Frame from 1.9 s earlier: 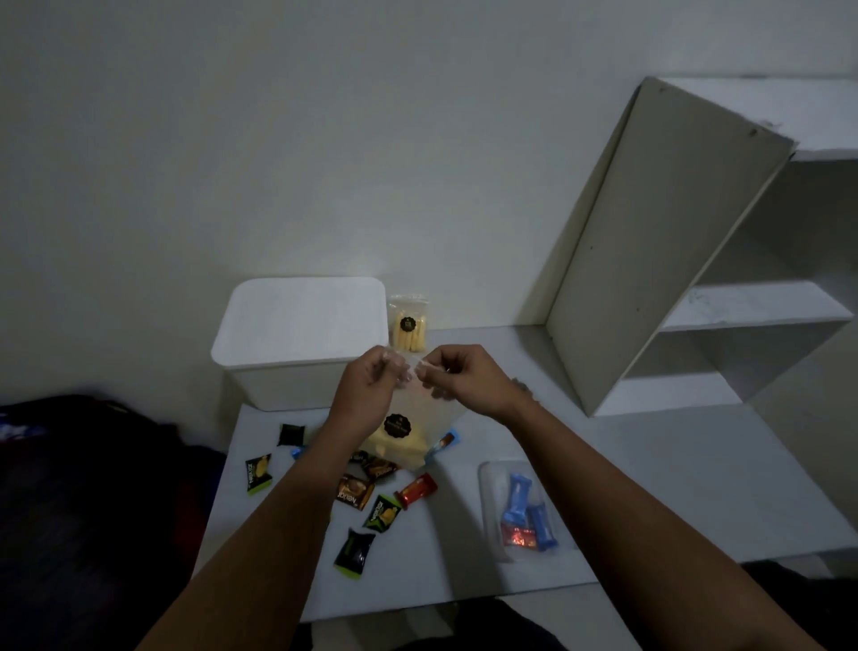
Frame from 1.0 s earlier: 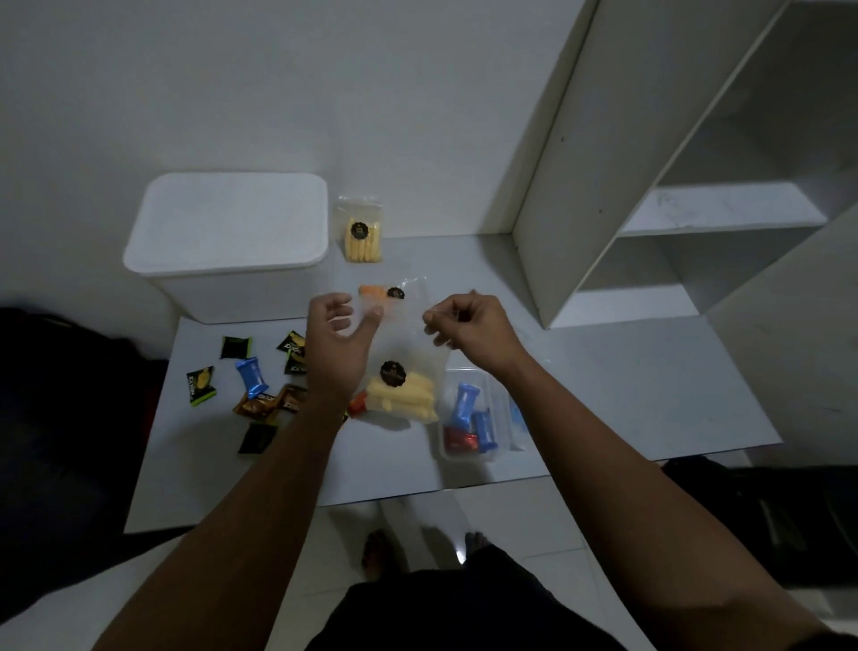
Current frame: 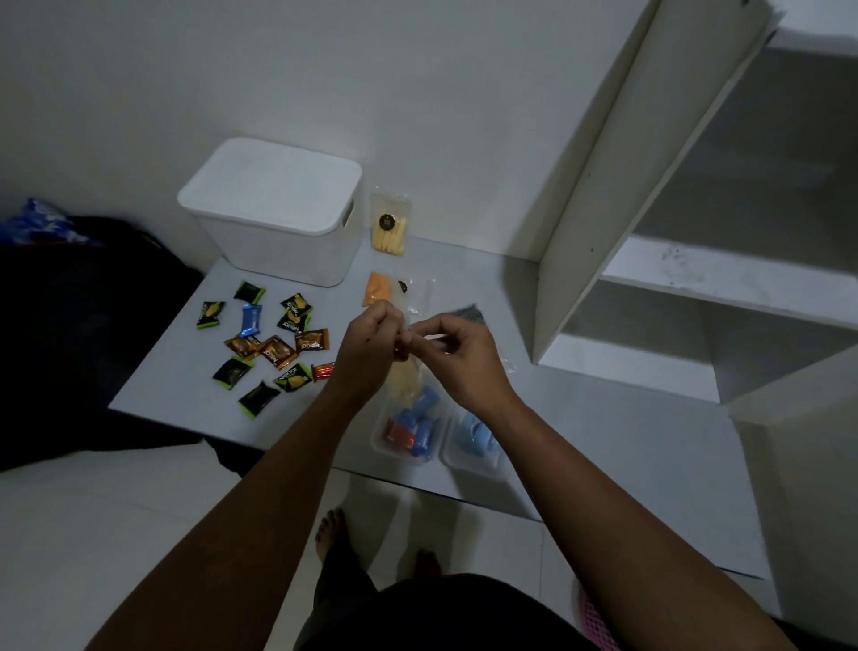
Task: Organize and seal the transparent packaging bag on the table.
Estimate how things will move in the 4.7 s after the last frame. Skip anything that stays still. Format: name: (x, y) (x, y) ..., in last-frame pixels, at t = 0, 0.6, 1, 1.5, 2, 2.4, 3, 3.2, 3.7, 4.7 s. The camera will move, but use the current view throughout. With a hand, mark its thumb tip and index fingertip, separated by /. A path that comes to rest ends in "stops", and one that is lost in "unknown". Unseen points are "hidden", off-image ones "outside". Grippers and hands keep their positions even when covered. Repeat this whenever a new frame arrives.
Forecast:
clear bag of pale yellow snacks: (406, 369) (415, 361) (424, 363) (423, 356) (440, 335) (449, 317) (417, 286) (428, 269) (423, 220) (416, 221)
clear bag of orange snacks: (395, 290) (395, 290) (395, 290) (395, 290) (395, 290) (395, 290) (395, 290) (395, 290) (395, 290) (409, 271)
left hand: (393, 320)/(401, 336) (404, 310)/(398, 333) (411, 319)/(415, 343) (413, 307)/(409, 331) (431, 314)/(428, 330) (431, 302)/(438, 314) (391, 271)/(402, 274) (407, 258)/(405, 259) (412, 233)/(398, 221) (410, 247)/(402, 277)
right hand: (408, 337)/(409, 340) (419, 323)/(416, 332) (424, 303)/(421, 316) (426, 300)/(424, 317) (442, 324)/(439, 328) (459, 321)/(450, 316) (436, 302)/(437, 289) (447, 280)/(437, 279) (436, 226)/(438, 221) (411, 271)/(418, 279)

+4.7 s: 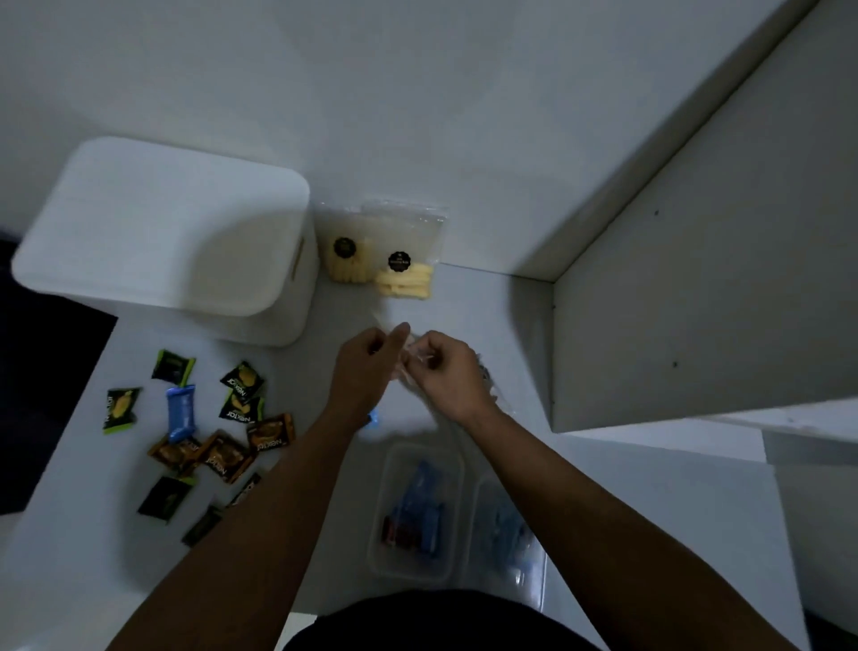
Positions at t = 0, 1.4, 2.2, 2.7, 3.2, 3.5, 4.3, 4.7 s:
clear bag of orange snacks: (402, 352) (363, 650) (149, 606) (121, 594) (111, 593) (112, 615) (98, 612) (95, 628)
left hand: (403, 328)/(393, 364) (325, 583)/(350, 593) (107, 527)/(128, 567) (90, 525)/(121, 554) (77, 525)/(99, 542) (50, 536)/(70, 566) outside/(55, 572) (19, 550)/(55, 584)
right hand: (406, 358)/(417, 368) (397, 603)/(397, 591) (160, 542)/(180, 530) (153, 543)/(175, 530) (162, 529)/(158, 546) (141, 543)/(142, 555) (96, 553)/(128, 542) (87, 556)/(110, 552)

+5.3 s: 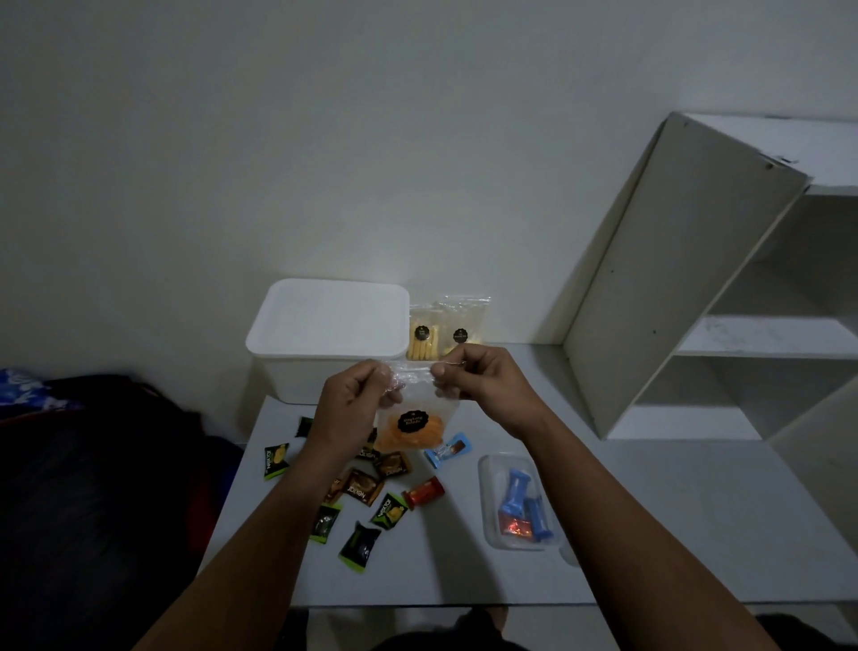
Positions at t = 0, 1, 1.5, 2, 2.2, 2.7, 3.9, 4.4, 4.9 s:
clear bag of orange snacks: (413, 411) (402, 423) (414, 406) (425, 405) (426, 412) (415, 416) (424, 408) (468, 412) (511, 358)
left hand: (384, 370)/(398, 386) (382, 362)/(389, 386) (404, 374)/(407, 398) (416, 372)/(407, 394) (423, 377)/(423, 400) (407, 357)/(405, 386) (418, 383)/(418, 378) (446, 394)/(454, 401) (511, 363)/(495, 354)
right hand: (436, 373)/(439, 377) (413, 381)/(405, 374) (429, 377)/(424, 384) (428, 368)/(425, 375) (434, 361)/(432, 371) (431, 386)/(423, 386) (442, 398)/(442, 401) (483, 396)/(481, 392) (525, 363)/(518, 364)

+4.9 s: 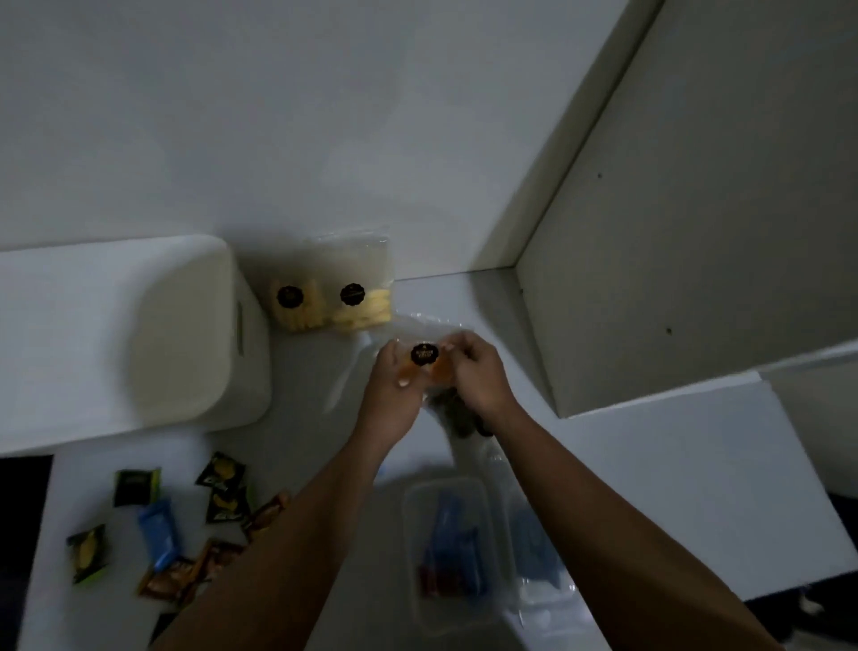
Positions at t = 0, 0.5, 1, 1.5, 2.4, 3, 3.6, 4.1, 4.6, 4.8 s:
clear bag of orange snacks: (426, 353) (415, 270) (412, 278) stops
clear bag of dark snacks: (459, 417) (459, 417) (466, 397) (456, 441) outside outside outside outside outside outside
left hand: (427, 364)/(405, 339) (426, 298)/(388, 286) (448, 405)/(444, 404) (447, 439)/(449, 442) outside outside outside outside outside outside
right hand: (451, 352)/(440, 357) (434, 290)/(440, 269) (467, 438)/(502, 398) (454, 420)/(452, 415) (293, 597)/(285, 618) outside outside outside outside outside

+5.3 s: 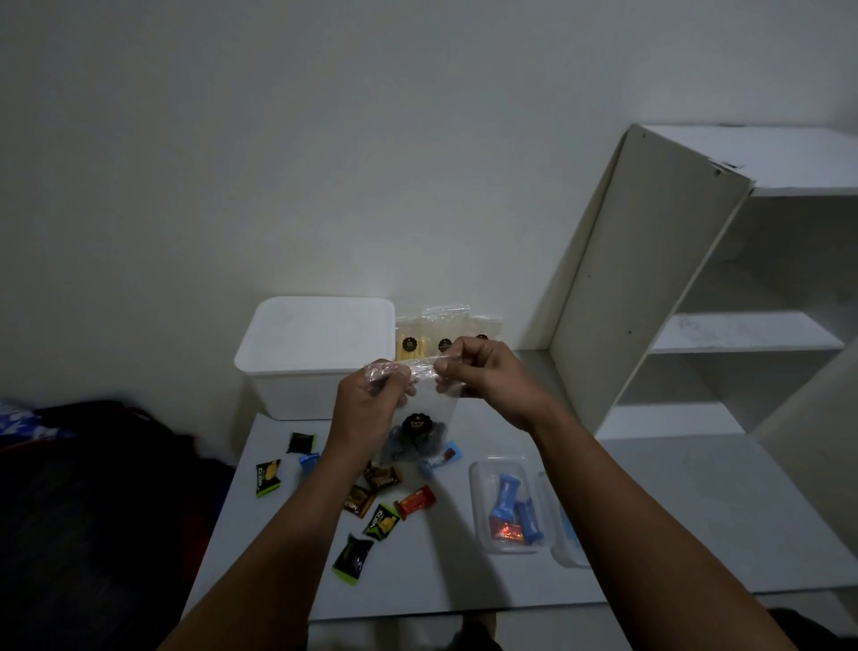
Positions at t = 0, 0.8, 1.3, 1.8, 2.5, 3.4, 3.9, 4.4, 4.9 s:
left hand: (400, 370)/(411, 381) (397, 367)/(407, 376) (406, 369)/(417, 380) (406, 369)/(417, 387) (410, 369)/(416, 375) (404, 380)/(417, 402) (417, 380)/(412, 406) (424, 374)/(418, 400) (418, 377)/(408, 399)
right hand: (438, 366)/(442, 372) (446, 358)/(433, 368) (439, 370)/(437, 371) (437, 370)/(434, 374) (436, 372)/(436, 380) (424, 382)/(420, 391) (432, 370)/(425, 378) stops

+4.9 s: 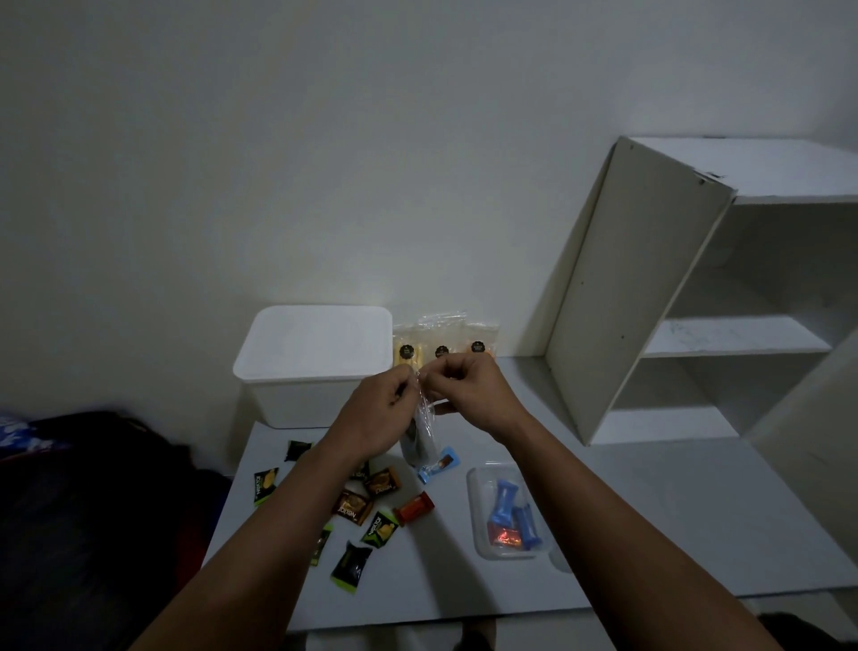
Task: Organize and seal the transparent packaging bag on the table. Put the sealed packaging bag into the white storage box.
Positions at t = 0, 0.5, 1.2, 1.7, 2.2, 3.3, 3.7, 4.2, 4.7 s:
clear bag of dark snacks: (421, 427) (421, 427) (420, 420) (468, 401) (517, 361) (491, 321) stops
white storage box lid: (316, 342) (316, 342) (316, 342) (316, 342) (316, 342) (316, 342) (318, 341) (307, 320) (438, 339)
left hand: (415, 382)/(406, 403) (413, 387)/(406, 405) (412, 393)/(410, 408) (446, 384)/(446, 369) (496, 365)/(502, 368) (397, 317)/(394, 310) (266, 346)/(252, 349) (238, 330)/(237, 323) (373, 339)/(373, 315)
right hand: (430, 378)/(422, 384) (424, 377)/(420, 387) (432, 406)/(427, 405) (483, 380)/(479, 381) (523, 390)/(520, 390) (425, 344)/(430, 341) (372, 347)/(387, 345) (376, 341)/(380, 330) (510, 375)/(505, 367)

